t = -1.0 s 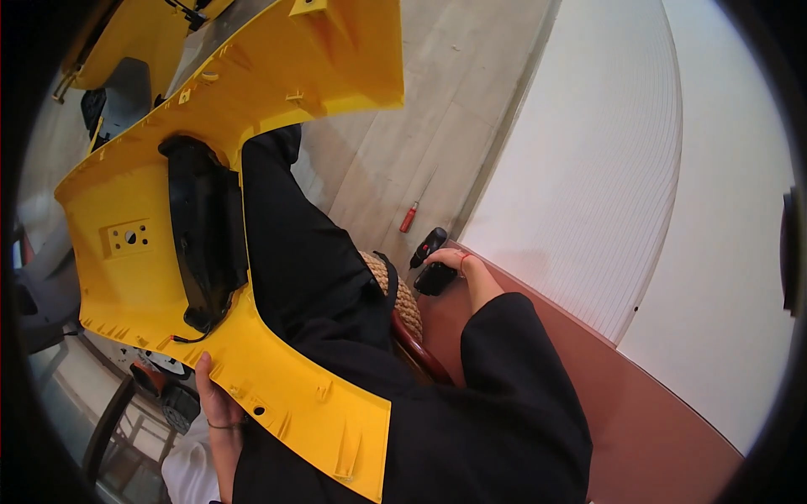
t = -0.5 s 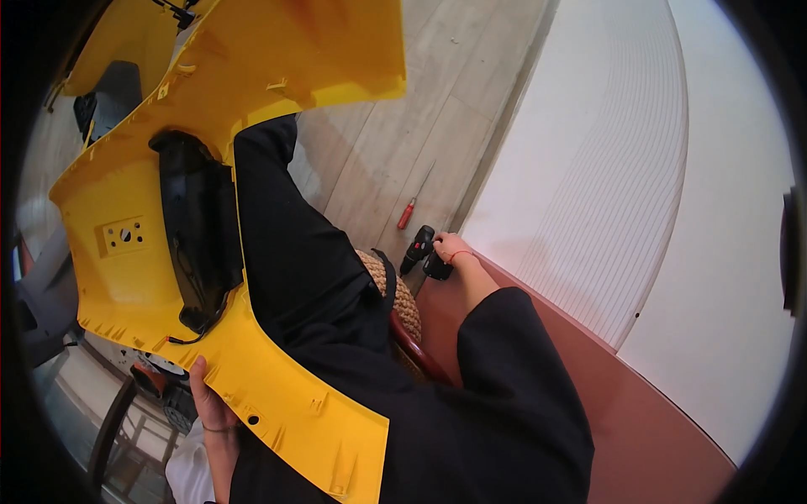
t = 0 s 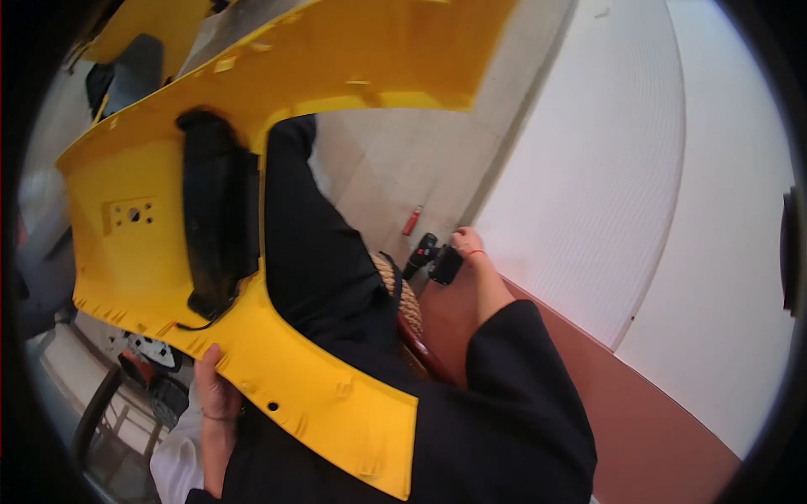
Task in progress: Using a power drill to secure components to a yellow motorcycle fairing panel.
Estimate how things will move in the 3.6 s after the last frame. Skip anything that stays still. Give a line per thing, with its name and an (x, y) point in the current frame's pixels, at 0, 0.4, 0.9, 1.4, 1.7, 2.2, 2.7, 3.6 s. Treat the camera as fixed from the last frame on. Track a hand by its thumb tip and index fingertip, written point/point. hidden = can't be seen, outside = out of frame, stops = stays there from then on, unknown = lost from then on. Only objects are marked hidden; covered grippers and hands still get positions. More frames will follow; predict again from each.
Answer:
yellow fairing panel with black light unit: (202, 220) (228, 200) (219, 206) (222, 209) (222, 199) (221, 193) (260, 94) (502, 57)
left hand: (213, 346)/(220, 324) (238, 339)/(236, 312) (248, 339)/(244, 312) (246, 337)/(240, 310) (245, 338)/(240, 310) (237, 336)/(236, 310) (213, 347)/(205, 289) (214, 250)/(220, 244)
right hand: (453, 234)/(458, 230) (352, 260)/(340, 245) (228, 288)/(219, 286) (154, 227)/(158, 217) (220, 270)/(198, 257) (250, 274)/(211, 263) (243, 225)/(205, 186) (450, 128)/(457, 119)

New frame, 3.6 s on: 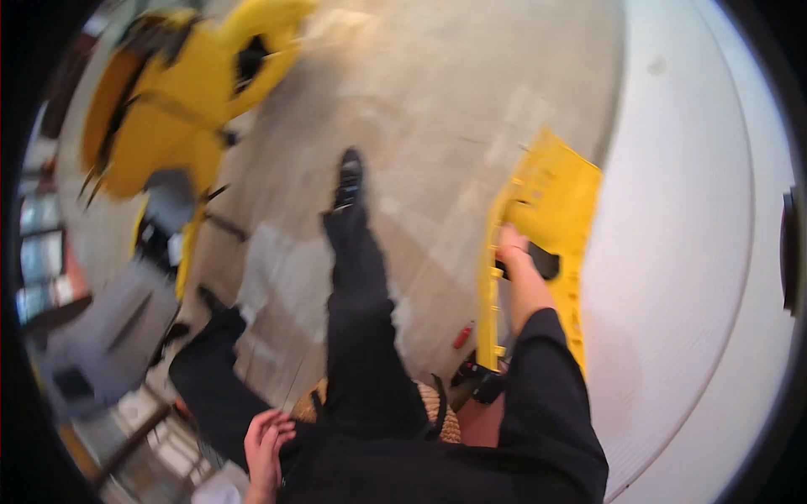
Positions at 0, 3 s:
right hand: (493, 242)/(500, 228) (373, 270)/(369, 281)

